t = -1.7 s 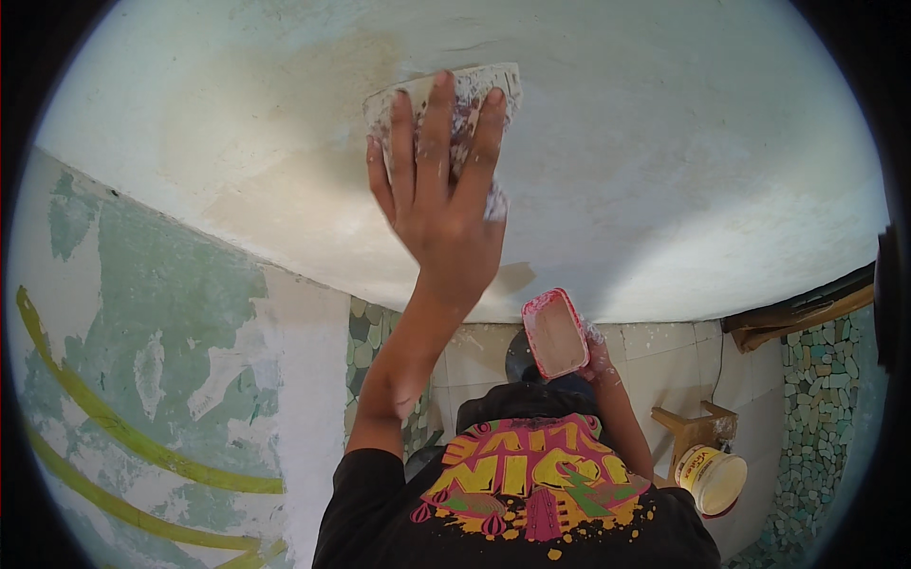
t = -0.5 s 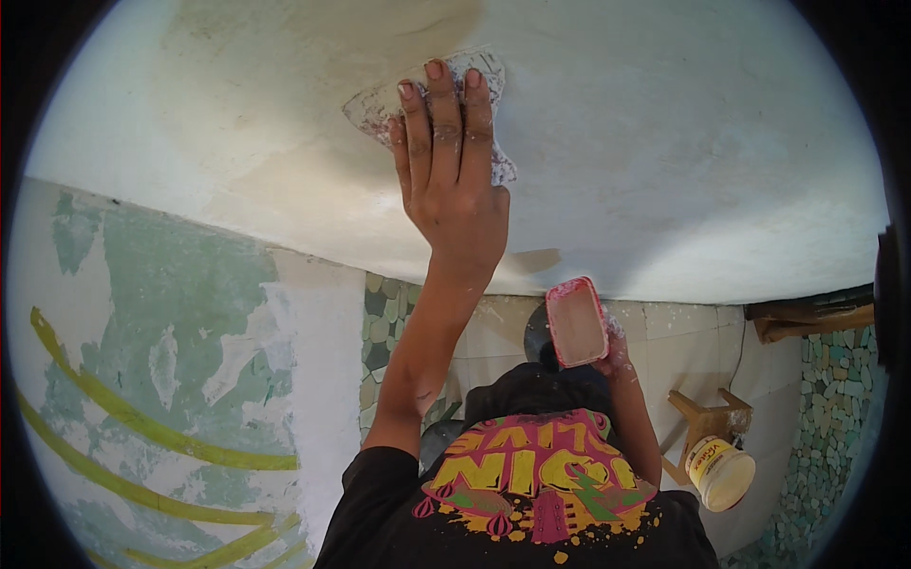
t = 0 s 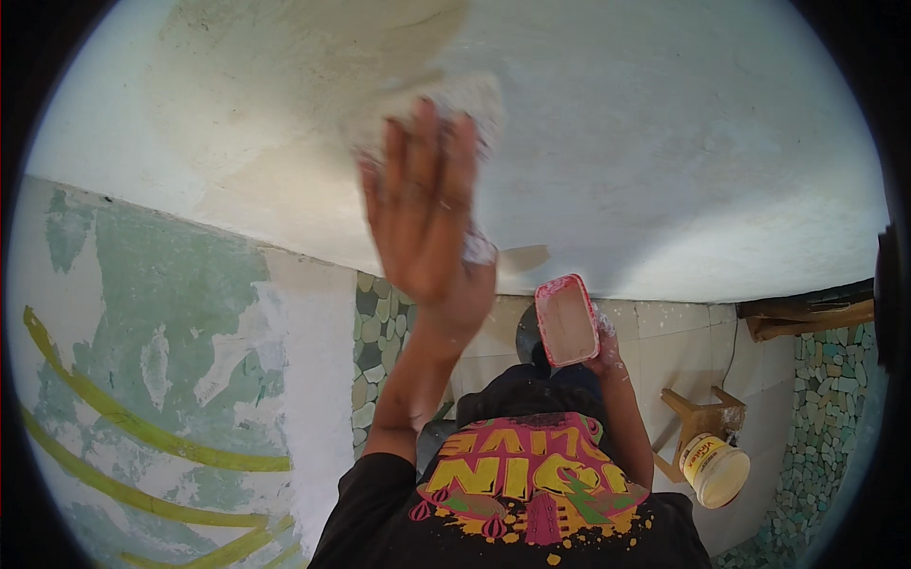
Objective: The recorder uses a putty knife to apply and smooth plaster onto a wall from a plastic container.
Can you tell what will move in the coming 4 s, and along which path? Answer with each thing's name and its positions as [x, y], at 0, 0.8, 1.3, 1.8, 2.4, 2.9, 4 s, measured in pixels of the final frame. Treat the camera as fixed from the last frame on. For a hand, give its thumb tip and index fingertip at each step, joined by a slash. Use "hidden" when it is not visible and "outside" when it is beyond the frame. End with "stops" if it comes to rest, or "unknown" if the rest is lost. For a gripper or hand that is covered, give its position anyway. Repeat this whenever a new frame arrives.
plaster-covered red putty knife: [444, 135] [459, 130] [430, 110] [461, 147] [426, 102] [434, 121] [431, 81]
left hand: [445, 210]/[464, 119] [466, 173]/[498, 104] [439, 157]/[488, 82] [467, 181]/[505, 118] [454, 153]/[476, 82] [432, 168]/[471, 86] [466, 141]/[488, 65]
right hand: [599, 312]/[578, 304] [589, 305]/[569, 300] [593, 309]/[572, 304] [602, 316]/[579, 306] [601, 325]/[581, 317] [606, 329]/[583, 318] [606, 317]/[583, 308]

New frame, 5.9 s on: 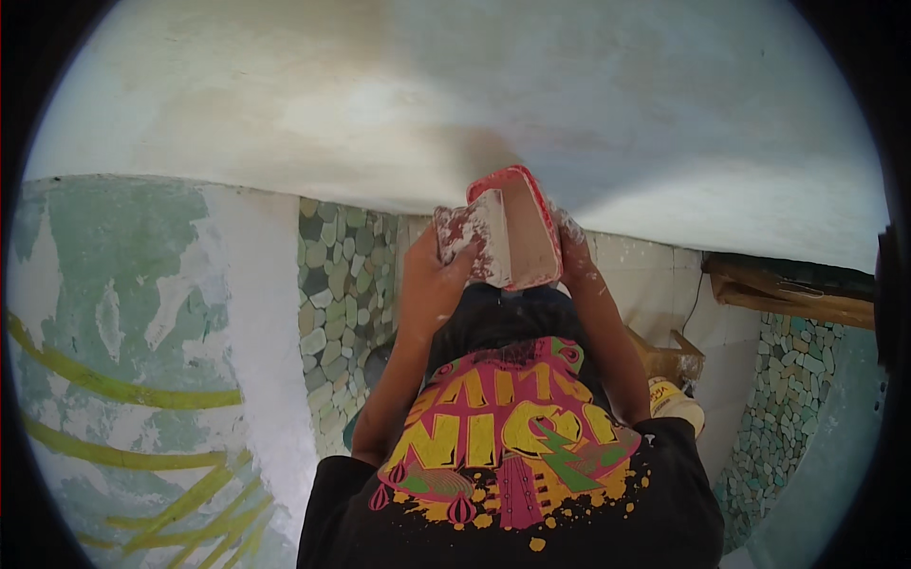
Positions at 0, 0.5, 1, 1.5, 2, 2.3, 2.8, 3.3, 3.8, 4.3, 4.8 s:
plaster-covered red putty knife: [474, 236] [529, 216] [539, 223] [554, 226] [411, 219] [307, 182] [235, 81] [281, 51] [280, 50] [237, 106] [249, 86]
red rectangular plastic container: [522, 228] [539, 236] [549, 232] [559, 229] [574, 226] [550, 222] [541, 210] [529, 208] [534, 206] [505, 208] [506, 216]
left hand: [466, 245]/[467, 225] [527, 237]/[520, 211] [540, 243]/[534, 197] [543, 237]/[540, 208] [399, 252]/[386, 218] [308, 205]/[290, 185] [255, 100]/[216, 78] [304, 97]/[242, 61] [300, 100]/[250, 54] [232, 116]/[236, 105] [279, 103]/[229, 81]
right hand: [560, 216]/[530, 205] [570, 216]/[546, 202] [580, 217]/[561, 206] [593, 215]/[566, 206] [596, 205]/[559, 201] [580, 203]/[554, 201] [571, 195]/[543, 190] [558, 191]/[529, 188] [561, 187]/[534, 185] [536, 189]/[504, 188] [535, 197]/[507, 196]

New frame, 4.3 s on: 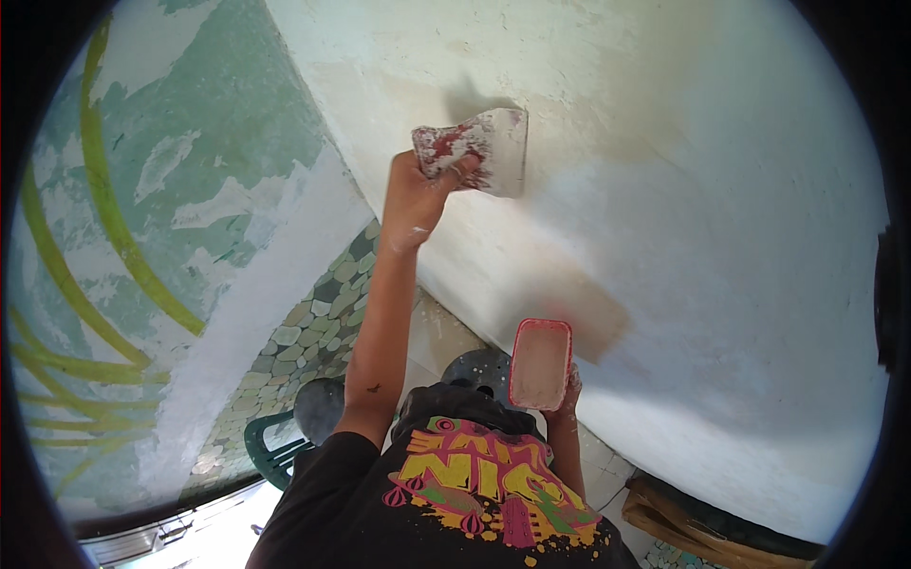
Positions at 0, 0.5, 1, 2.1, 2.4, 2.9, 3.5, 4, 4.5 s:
plaster-covered red putty knife: [477, 151] [518, 164] [487, 138] [573, 171] [539, 231] [530, 242] [492, 162] [473, 154] [537, 201]
red rectangular plastic container: [541, 364] [536, 369] [525, 367] [523, 365] [528, 365] [516, 364] [518, 370] [513, 367] [516, 376]
left hand: [470, 157]/[473, 146] [521, 199]/[512, 144] [475, 202]/[485, 127] [562, 198]/[590, 174] [525, 250]/[559, 221] [523, 261]/[547, 232] [490, 187]/[510, 160] [472, 179]/[486, 148] [525, 217]/[551, 191]
right hand: [574, 367]/[550, 349] [567, 370]/[547, 355] [556, 373]/[537, 356] [553, 372]/[537, 355] [557, 368]/[540, 349] [545, 369]/[526, 350] [547, 378]/[530, 358] [544, 376]/[527, 356] [545, 387]/[527, 367]

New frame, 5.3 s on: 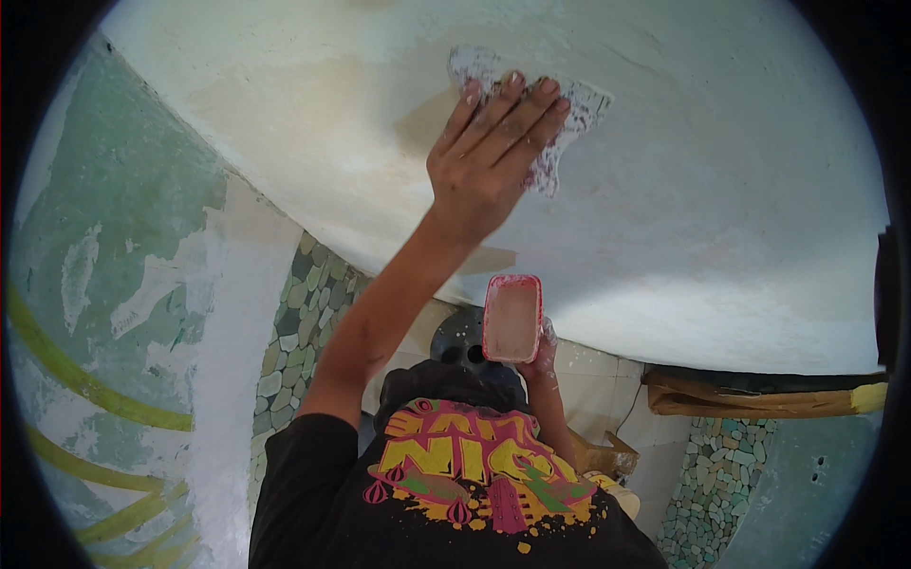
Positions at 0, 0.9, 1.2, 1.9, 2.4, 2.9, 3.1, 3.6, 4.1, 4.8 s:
plaster-covered red putty knife: [534, 111] [548, 126] [521, 192] [538, 175] [537, 193] [542, 190] [537, 129] [543, 133] [558, 169] [501, 113]
left hand: [539, 136]/[563, 111] [534, 154]/[567, 115] [516, 208]/[543, 187] [523, 204]/[551, 167] [521, 220]/[550, 181] [523, 216]/[555, 179] [520, 165]/[554, 120] [539, 175]/[571, 126] [531, 194]/[568, 160] [491, 162]/[516, 117]

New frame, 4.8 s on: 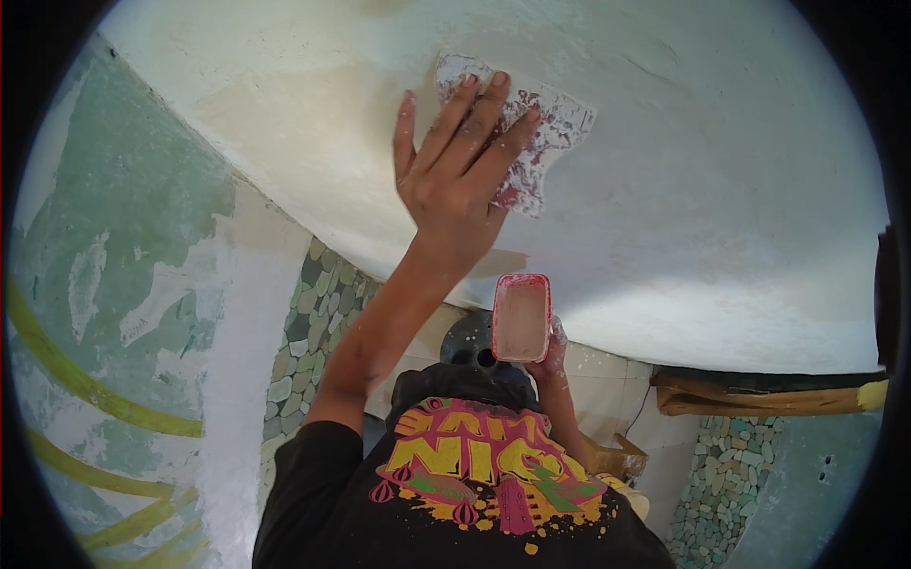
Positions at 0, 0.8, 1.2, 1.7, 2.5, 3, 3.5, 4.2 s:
plaster-covered red putty knife: [518, 125] [485, 309] [501, 320] [505, 326] [499, 314] [493, 330] [497, 323] [487, 321]
red rectangular plastic container: [521, 317] [525, 314] [529, 326] [509, 328] [484, 320] [463, 315] [478, 320] [481, 319]
left hand: [508, 174]/[534, 129] [485, 320]/[492, 309] [505, 333]/[502, 326] [478, 294]/[505, 303] [443, 287]/[491, 284] [421, 295]/[461, 284] [437, 298]/[473, 284] [443, 299]/[480, 288]
right hand: [555, 319]/[530, 305] [561, 312]/[536, 298] [568, 328]/[542, 309] [540, 321]/[530, 305] [515, 331]/[531, 291] [493, 340]/[502, 313] [504, 339]/[502, 317] [491, 334]/[487, 307]

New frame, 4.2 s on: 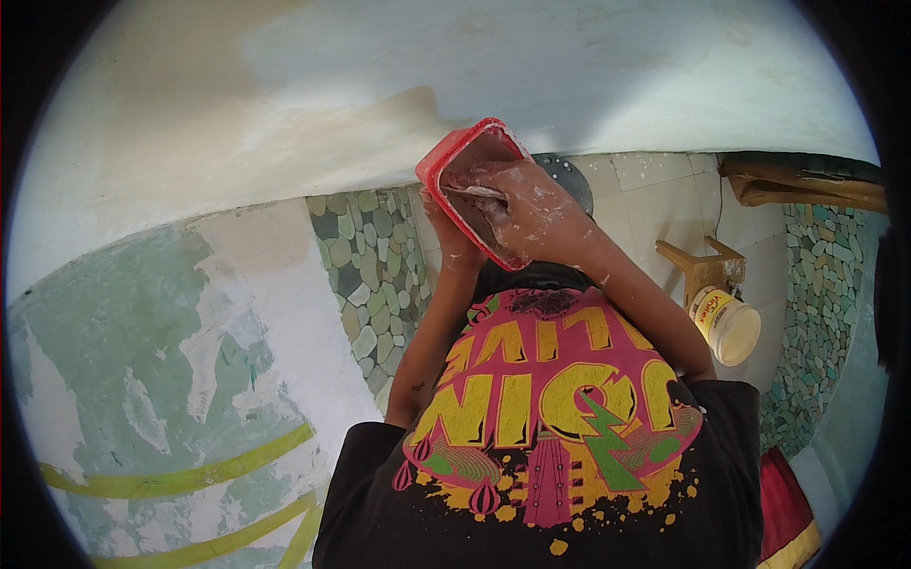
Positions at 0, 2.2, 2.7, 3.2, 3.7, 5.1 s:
plaster-covered red putty knife: [478, 192] [505, 187] [504, 211] [517, 205] [516, 204] [512, 149]
red rectangular plastic container: [475, 191] [475, 186] [480, 189] hidden hidden [481, 169]
right hand: [491, 205]/[468, 176] [510, 205]/[503, 168] [517, 226]/[509, 188] [525, 218]/[510, 183] [524, 230]/[505, 191] [523, 176]/[507, 123]

